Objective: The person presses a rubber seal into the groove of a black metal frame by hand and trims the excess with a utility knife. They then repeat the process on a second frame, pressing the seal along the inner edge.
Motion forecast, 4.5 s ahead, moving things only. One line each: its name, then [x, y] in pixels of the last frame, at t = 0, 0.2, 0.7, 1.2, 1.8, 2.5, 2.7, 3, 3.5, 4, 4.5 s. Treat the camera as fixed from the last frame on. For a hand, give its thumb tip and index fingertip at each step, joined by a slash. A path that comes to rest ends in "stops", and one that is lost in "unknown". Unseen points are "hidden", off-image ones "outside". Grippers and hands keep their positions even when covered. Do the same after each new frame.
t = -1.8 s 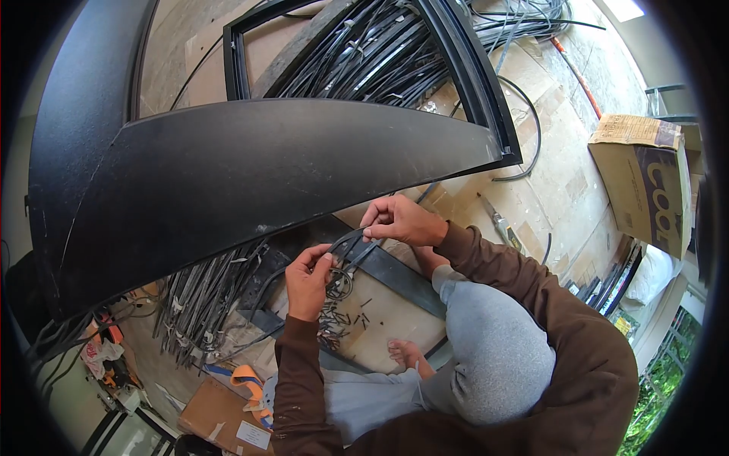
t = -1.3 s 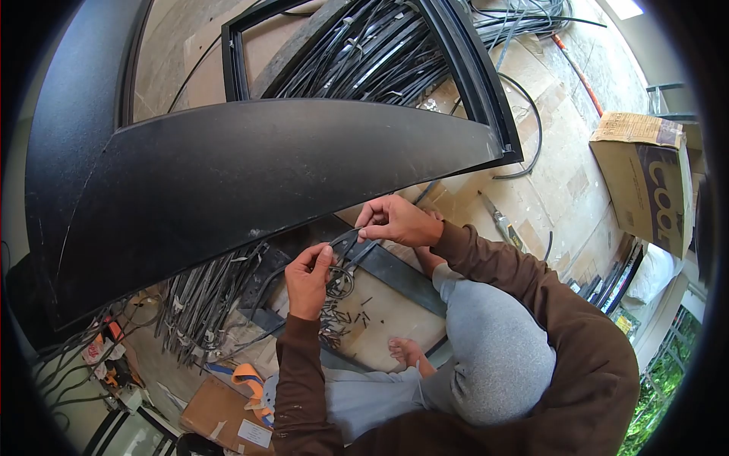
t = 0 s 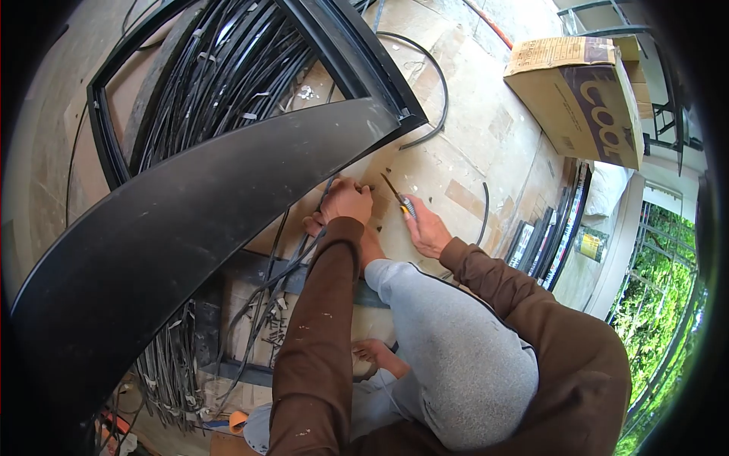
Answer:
grey and yellow utility knife: [406, 205] [399, 209] [390, 215] stops
right hand: [407, 216]/[409, 198] [398, 220]/[400, 201] [391, 225]/[393, 204] [395, 225]/[396, 204] stops

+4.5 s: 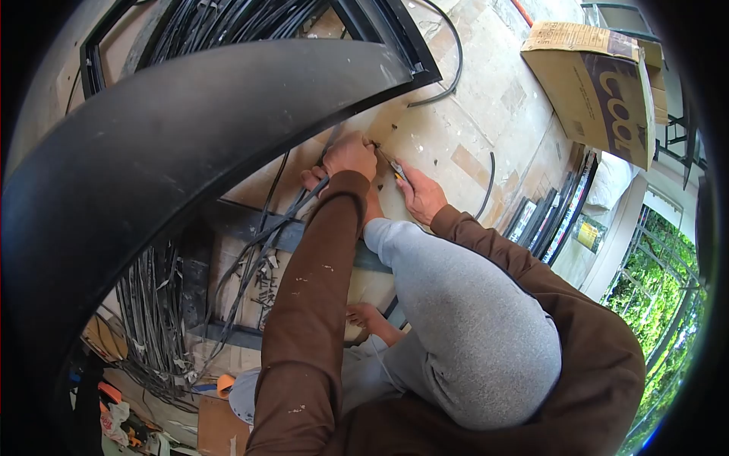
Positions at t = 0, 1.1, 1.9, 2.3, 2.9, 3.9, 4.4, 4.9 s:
black rubber seal strip: [298, 205] [297, 208] [302, 199] [266, 235] [181, 257] [173, 246] [200, 238] [235, 230]
left hand: [372, 147]/[362, 147] [371, 149]/[362, 148] [370, 155]/[364, 150] [324, 179]/[323, 174] [163, 256]/[165, 250] [174, 256]/[182, 244] [179, 258]/[189, 253] [233, 257]/[235, 255]
right hand: [402, 183]/[400, 161] [403, 187]/[403, 163] [407, 173]/[407, 156] [332, 169]/[328, 167] [191, 226]/[180, 209] [161, 225]/[164, 222] [252, 138]/[245, 125] [251, 141]/[236, 128]

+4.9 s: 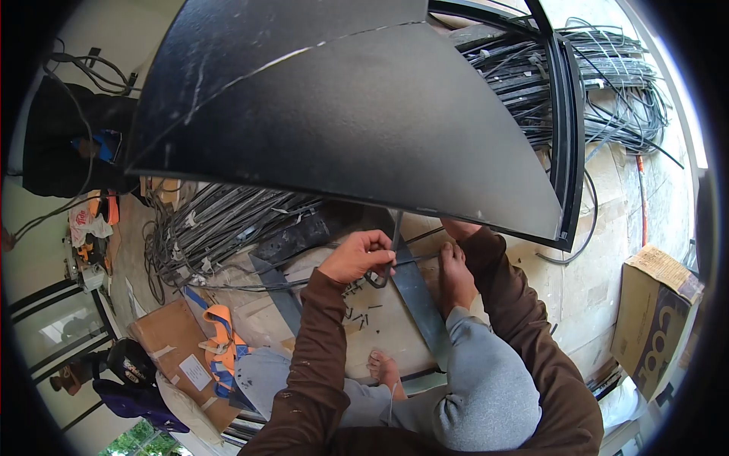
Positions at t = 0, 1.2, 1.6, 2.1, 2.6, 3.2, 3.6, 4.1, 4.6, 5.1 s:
black rubber seal strip: [395, 237] [363, 256] [400, 255] [457, 238] [535, 194] [554, 191] stops
left hand: [392, 252]/[391, 252] [353, 214]/[354, 203] [388, 212]/[387, 217] [478, 209]/[476, 202] [530, 207]/[525, 206] [535, 216]/[535, 212] stops
right hand: [446, 195]/[443, 177] [435, 207]/[434, 203] [435, 216]/[436, 212] [513, 261]/[510, 256] [574, 255]/[563, 251] [573, 230]/[569, 224] [567, 231]/[569, 221] [561, 233]/[565, 222] [555, 231]/[559, 223] [586, 226]/[573, 218]

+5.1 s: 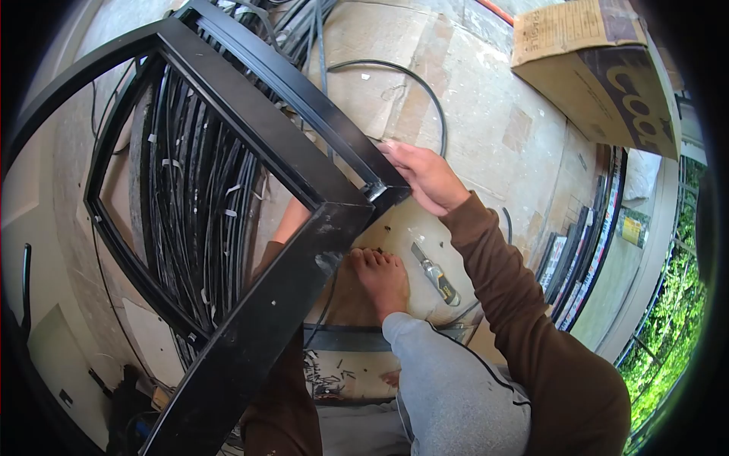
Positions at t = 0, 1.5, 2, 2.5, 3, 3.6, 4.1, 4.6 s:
right hand: [389, 148]/[372, 150] [372, 184]/[377, 160] [362, 186]/[377, 169] [367, 186]/[374, 167] [370, 189]/[375, 163] stops

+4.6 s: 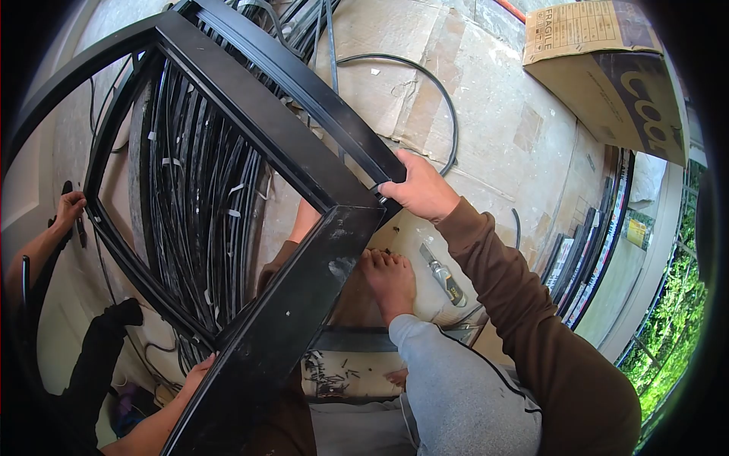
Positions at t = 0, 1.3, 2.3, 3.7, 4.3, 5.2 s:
black rubber seal strip: [341, 155] [349, 165] [365, 174] [354, 172] stops
left hand: [348, 194]/[346, 182] [348, 205]/[347, 197] [361, 207]/[361, 200] [352, 199]/[359, 195] [337, 217]/[340, 207] [334, 217]/[333, 202]

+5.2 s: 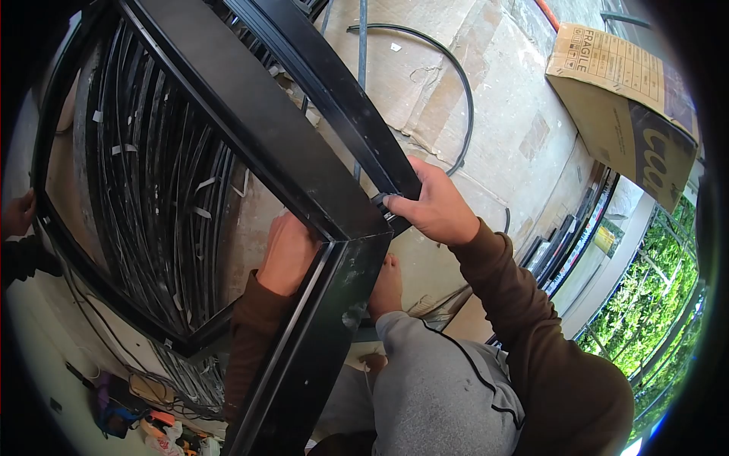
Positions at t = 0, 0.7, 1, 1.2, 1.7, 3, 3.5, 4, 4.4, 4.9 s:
left hand: [331, 227]/[330, 209] [353, 213]/[356, 196] [355, 200]/[364, 188] [358, 208]/[357, 197] [362, 208]/[352, 200] [356, 213]/[354, 203] [356, 209]/[352, 203] [357, 207]/[349, 206] [360, 210]/[350, 204] [365, 204]/[352, 205]

